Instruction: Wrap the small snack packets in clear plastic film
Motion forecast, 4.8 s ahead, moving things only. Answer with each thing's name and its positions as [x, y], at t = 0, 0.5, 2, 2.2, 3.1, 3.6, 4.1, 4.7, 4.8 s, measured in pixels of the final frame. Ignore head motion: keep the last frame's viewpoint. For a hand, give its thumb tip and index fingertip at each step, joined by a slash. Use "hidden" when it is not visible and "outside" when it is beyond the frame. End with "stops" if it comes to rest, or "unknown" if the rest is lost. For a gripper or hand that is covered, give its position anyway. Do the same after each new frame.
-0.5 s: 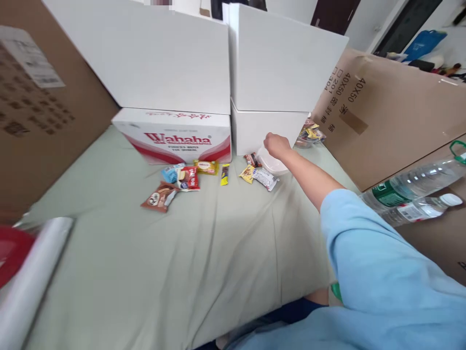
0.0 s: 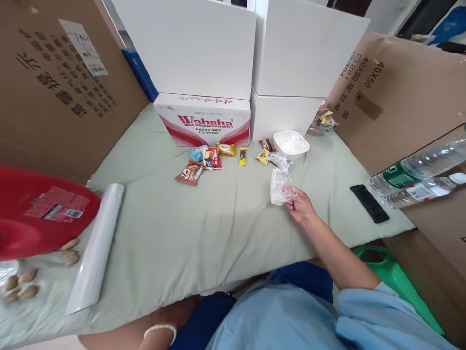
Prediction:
clear plastic film sheet: [280, 188] [278, 198] [262, 221] [263, 225] [261, 223] [261, 220] [259, 229] [256, 226] [256, 226]
right hand: [281, 192]/[282, 191] [282, 202]/[283, 202] [276, 225]/[276, 224] [276, 230]/[275, 230] [268, 222]/[261, 208] [295, 210]/[293, 209] [268, 220]/[262, 203] [256, 208]/[256, 204] [257, 205]/[257, 206]

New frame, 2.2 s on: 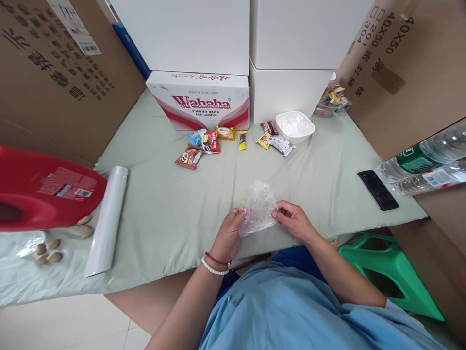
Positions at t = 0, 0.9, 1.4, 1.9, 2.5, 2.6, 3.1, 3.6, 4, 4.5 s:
clear plastic film sheet: [258, 208] [265, 207] [254, 204] [249, 209] [251, 211] [250, 211] [242, 195] [256, 197] [240, 189] [238, 215]
left hand: [247, 206]/[248, 211] [239, 201]/[240, 204] [217, 200]/[220, 202] [234, 211]/[237, 212] [223, 209]/[220, 209] [222, 208]/[219, 209] [218, 190]/[212, 192] [221, 189]/[214, 191] [214, 184]/[209, 187] [205, 184]/[199, 183]
right hand: [271, 213]/[271, 214] [262, 204]/[254, 190] [294, 195]/[292, 194] [263, 202]/[256, 185] [254, 192]/[254, 188] [255, 189]/[256, 190] [274, 237]/[266, 240] [264, 182]/[268, 166] [262, 181]/[259, 183] [257, 252]/[247, 252]

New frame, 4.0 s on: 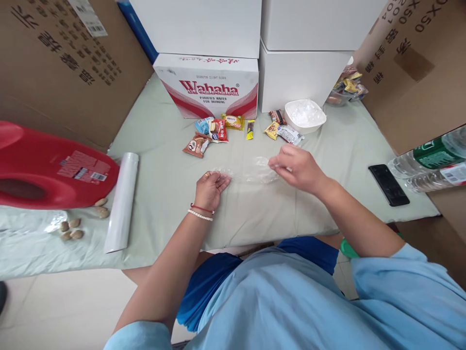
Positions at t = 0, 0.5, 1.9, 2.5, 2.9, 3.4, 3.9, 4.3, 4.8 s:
clear plastic film sheet: [253, 173] [251, 198] [254, 196] [251, 196] [247, 200] [242, 196] [254, 196] stops
yellow snack packet with black stripe: [272, 130] [272, 130] [272, 130] [272, 130] [272, 130] [272, 130] [269, 132] [272, 161] [278, 166]
left hand: [221, 173]/[216, 175] [212, 172]/[206, 171] [230, 224]/[237, 185] [233, 183]/[234, 186] [241, 193]/[240, 181] [227, 189]/[220, 171] [228, 188]/[220, 172] [241, 180]/[234, 169] [232, 189]/[227, 175]
right hand: [270, 170]/[267, 173] [262, 240]/[252, 239] [291, 186]/[290, 177] [224, 262]/[216, 243] [251, 198]/[248, 185] [283, 163]/[279, 156] [272, 136]/[269, 129] [271, 153]/[270, 158] [277, 163]/[275, 164]

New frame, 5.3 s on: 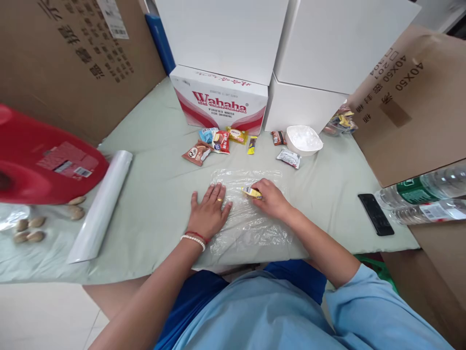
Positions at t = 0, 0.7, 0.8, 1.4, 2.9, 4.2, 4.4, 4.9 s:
yellow snack packet with black stripe: [253, 193] [250, 197] [247, 203] [248, 204] [248, 204] hidden hidden hidden
dark brown and orange snack packet: [279, 138] [279, 138] [279, 138] [279, 138] [267, 145] [249, 202] [246, 204] [245, 203]
light brown snack packet: [197, 154] [197, 154] [197, 154] [182, 161] stops
right hand: [255, 200]/[249, 192] [248, 209]/[243, 192] [246, 213]/[241, 198] [206, 160]/[196, 147] [266, 151]/[270, 142] [252, 210]/[243, 192] stops

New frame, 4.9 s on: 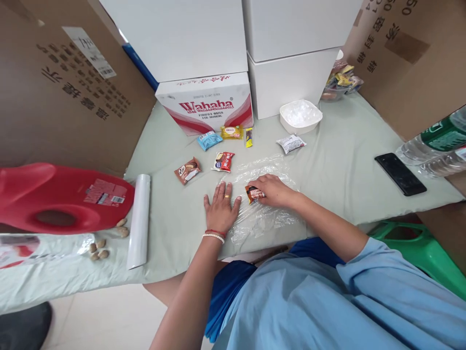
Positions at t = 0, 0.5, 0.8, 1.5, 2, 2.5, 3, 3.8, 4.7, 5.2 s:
clear plastic film sheet: [261, 197] [261, 197] [261, 197] [253, 184] [257, 181] [259, 188] [260, 191] [257, 189] [264, 191] [270, 194]
dark brown and orange snack packet: [254, 193] [258, 190] [259, 191] [259, 191] [260, 192] [262, 191] [258, 189] [249, 192] [257, 185] [264, 190]
left hand: [238, 197]/[230, 183] [227, 199]/[223, 187] [242, 239]/[242, 223] [224, 207]/[224, 209] [239, 199]/[245, 188] [258, 194]/[259, 187] [257, 200]/[263, 200] [242, 197]/[236, 192] [256, 192]/[255, 179] [261, 192]/[255, 183]
right hand: [260, 198]/[248, 185] [264, 195]/[255, 179] [296, 220]/[289, 213] [286, 181]/[284, 185] [265, 162]/[262, 158] [251, 170]/[248, 170] [263, 196]/[247, 192] [263, 195]/[242, 188] [271, 176]/[266, 174] [276, 187]/[279, 190]

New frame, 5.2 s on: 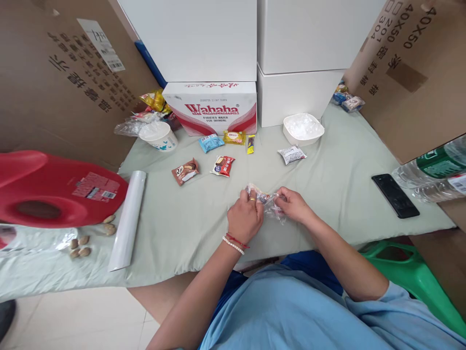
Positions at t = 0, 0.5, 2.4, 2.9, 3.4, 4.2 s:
clear plastic film sheet: [267, 203] [255, 196] hidden hidden hidden hidden
white paper cup with blue print: [159, 136] [159, 136] [159, 136] [159, 136] [168, 131] [249, 204]
right hand: [274, 198]/[276, 201] [257, 189]/[256, 192] [336, 92]/[339, 96] unknown

